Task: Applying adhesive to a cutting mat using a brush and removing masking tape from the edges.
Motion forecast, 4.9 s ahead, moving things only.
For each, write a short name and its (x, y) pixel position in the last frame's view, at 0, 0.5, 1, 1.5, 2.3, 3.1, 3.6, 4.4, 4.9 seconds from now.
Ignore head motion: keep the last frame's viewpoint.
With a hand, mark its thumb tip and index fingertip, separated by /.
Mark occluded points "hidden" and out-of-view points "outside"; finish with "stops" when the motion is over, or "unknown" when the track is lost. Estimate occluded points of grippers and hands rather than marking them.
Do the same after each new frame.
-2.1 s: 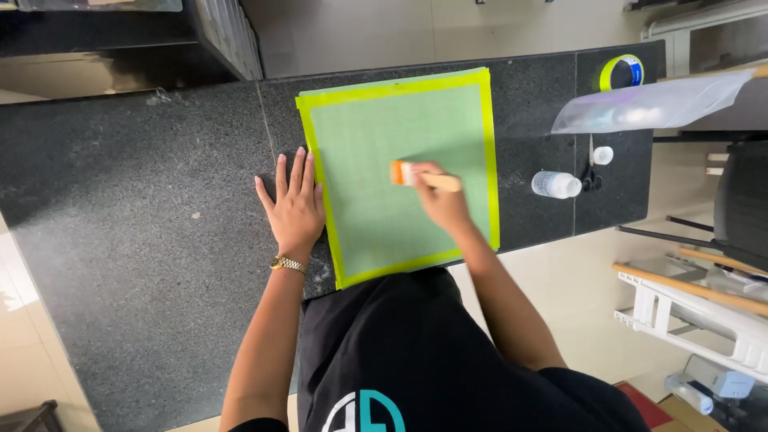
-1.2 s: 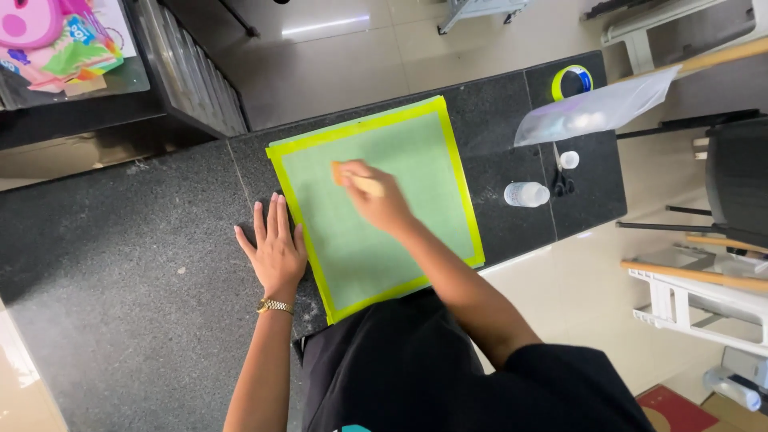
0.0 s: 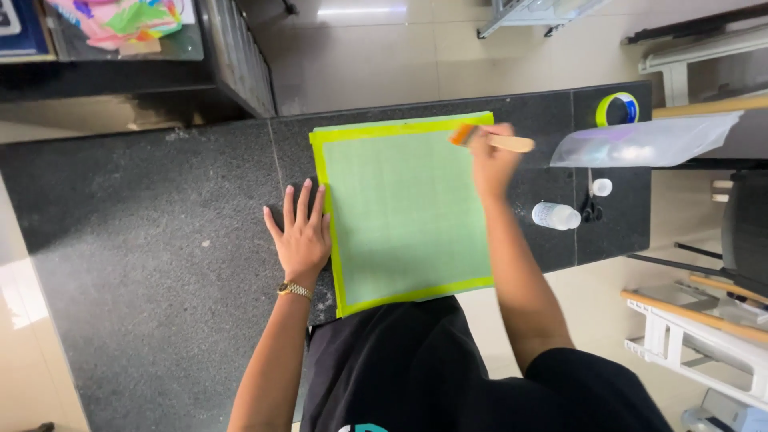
wooden paintbrush with orange bristles: (490, 140) (365, 196) (409, 153) (485, 183) (470, 159) (479, 271) (399, 290) (427, 285) (400, 279)
left hand: (325, 214)/(323, 187) (323, 215)/(322, 187) (323, 214)/(322, 188) (324, 213)/(323, 188) (329, 215)/(327, 189) (334, 218)/(326, 192) (340, 218)/(333, 194) (331, 275)/(309, 248) (338, 323)/(346, 304)
right hand: (481, 134)/(481, 135) (358, 189)/(369, 206) (399, 145)/(398, 149) (483, 177)/(486, 183) (469, 152)/(467, 161) (478, 273)/(482, 277) (394, 294)/(397, 305) (426, 286)/(418, 281) (390, 279)/(390, 279)

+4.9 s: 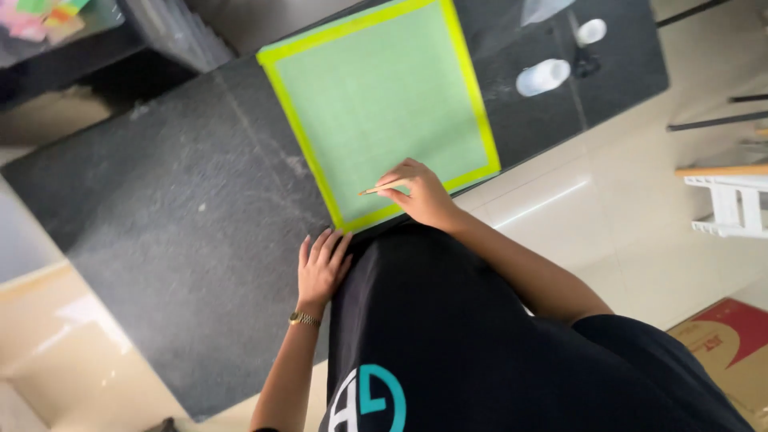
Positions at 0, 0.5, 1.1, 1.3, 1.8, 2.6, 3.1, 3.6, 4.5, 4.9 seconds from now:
wooden paintbrush with orange bristles: (385, 187) (348, 201) (332, 172) (296, 85) (358, 194) (343, 117) (399, 196) (447, 178) (383, 206) (322, 141)
right hand: (376, 190)/(375, 189) (343, 208)/(347, 207) (326, 180)/(329, 179) (292, 88)/(288, 93) (369, 192)/(345, 194) (344, 116)/(334, 116) (389, 200)/(396, 200) (448, 176)/(447, 177) (376, 208)/(378, 206) (317, 145)/(317, 138)

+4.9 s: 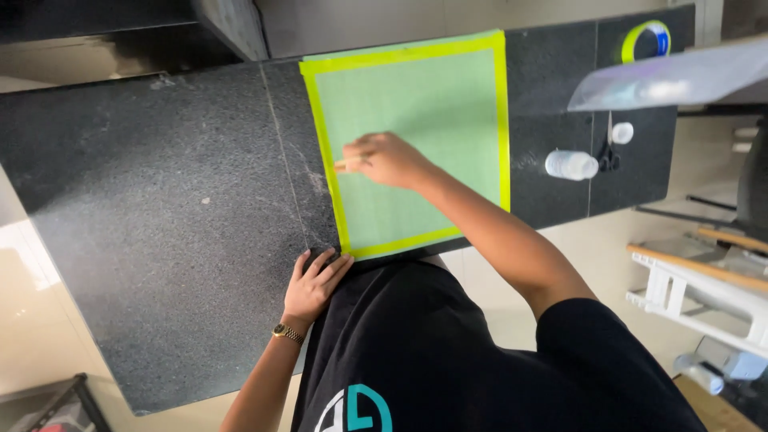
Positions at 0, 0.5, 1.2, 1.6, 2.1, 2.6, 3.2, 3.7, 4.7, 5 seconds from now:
wooden paintbrush with orange bristles: (353, 163) (387, 61) (416, 76) (399, 89) (515, 60) (447, 197) (435, 128) (397, 80) (651, 214) (641, 147)
left hand: (337, 274)/(352, 258) (309, 237)/(317, 229) (315, 104)/(309, 75) (318, 103)/(314, 76) (317, 102)/(320, 77) (317, 104)/(319, 79) (317, 103)/(318, 77) (315, 99)/(319, 75) (304, 101)/(314, 103) (295, 151)/(318, 176)
right hand: (347, 166)/(349, 159) (375, 58)/(381, 50) (404, 71)/(403, 72) (386, 81)/(384, 78) (511, 53)/(510, 48) (447, 199)/(438, 188) (433, 134)/(429, 128) (395, 71)/(382, 66) (660, 208)/(667, 201) (652, 154)/(661, 139)

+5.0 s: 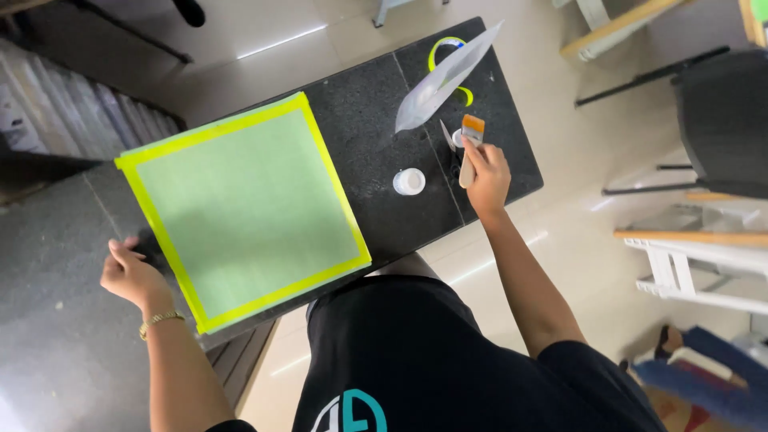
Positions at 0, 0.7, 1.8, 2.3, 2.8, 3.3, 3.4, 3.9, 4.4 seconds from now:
green cutting mat: (248, 214) (248, 214) (257, 215) (311, 189) (283, 220) (294, 233) stops
neon yellow masking tape strips: (335, 180) (335, 180) (335, 180) (335, 180) (335, 180) (335, 180) (335, 180) (335, 180) (208, 205)
left hand: (110, 245)/(143, 261) (199, 412)/(218, 408) (186, 335)/(183, 305) (242, 325)/(233, 300) (251, 349)/(236, 338) (247, 354)/(224, 336) (228, 342)/(219, 331) (160, 239)/(161, 227) (159, 193)/(166, 190)
right hand: (471, 153)/(464, 138) (475, 153)/(466, 137) (360, 245)/(357, 225) (430, 266)/(429, 244) (406, 266)/(398, 245) (382, 249)/(385, 226) (340, 235)/(336, 214) (169, 198)/(158, 199) (159, 198)/(162, 200)

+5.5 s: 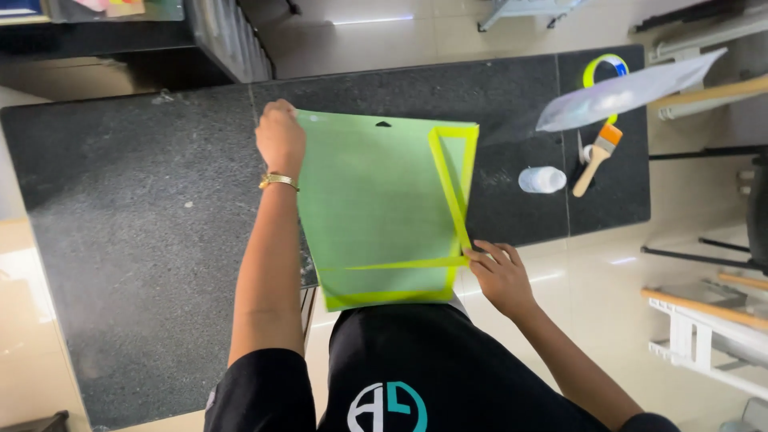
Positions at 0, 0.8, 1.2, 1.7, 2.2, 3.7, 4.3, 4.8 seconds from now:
green cutting mat: (384, 206) (354, 217) (354, 202) (358, 169) (366, 177) (357, 166) (384, 179) (379, 177)
neon yellow masking tape strips: (452, 198) (501, 252) (513, 296) (620, 431) (551, 314) (383, 243) (525, 254) (602, 277)
left hand: (288, 115)/(291, 118) (265, 116)/(275, 117) (253, 116)/(264, 114) (242, 116)/(254, 108) (253, 103)/(250, 96) (288, 292)/(296, 291) (290, 287)/(299, 282) (296, 286)/(302, 280)
right hand: (474, 262)/(473, 268) (604, 341)/(598, 343) (641, 398)/(634, 387) outside (557, 327)/(558, 312) (376, 241)/(369, 243) (602, 263)/(598, 257) unknown

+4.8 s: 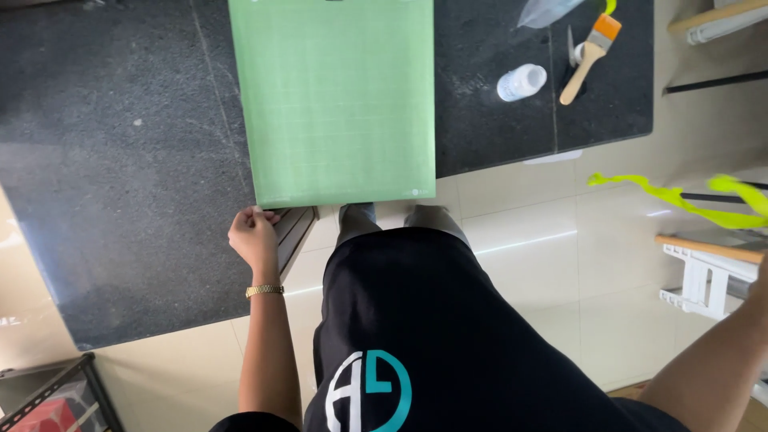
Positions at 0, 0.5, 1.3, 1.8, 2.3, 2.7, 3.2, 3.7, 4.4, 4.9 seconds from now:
neon yellow masking tape strips: (604, 212) (735, 239) (737, 253) outside outside outside (748, 69) (591, 107) (654, 47) hidden
left hand: (257, 214)/(264, 209) (445, 213)/(442, 180) (676, 211)/(671, 216) (767, 185)/outside outside outside (684, 103)/(675, 71) (682, 119)/(668, 89) (690, 117)/(671, 85) (682, 119)/(672, 84)

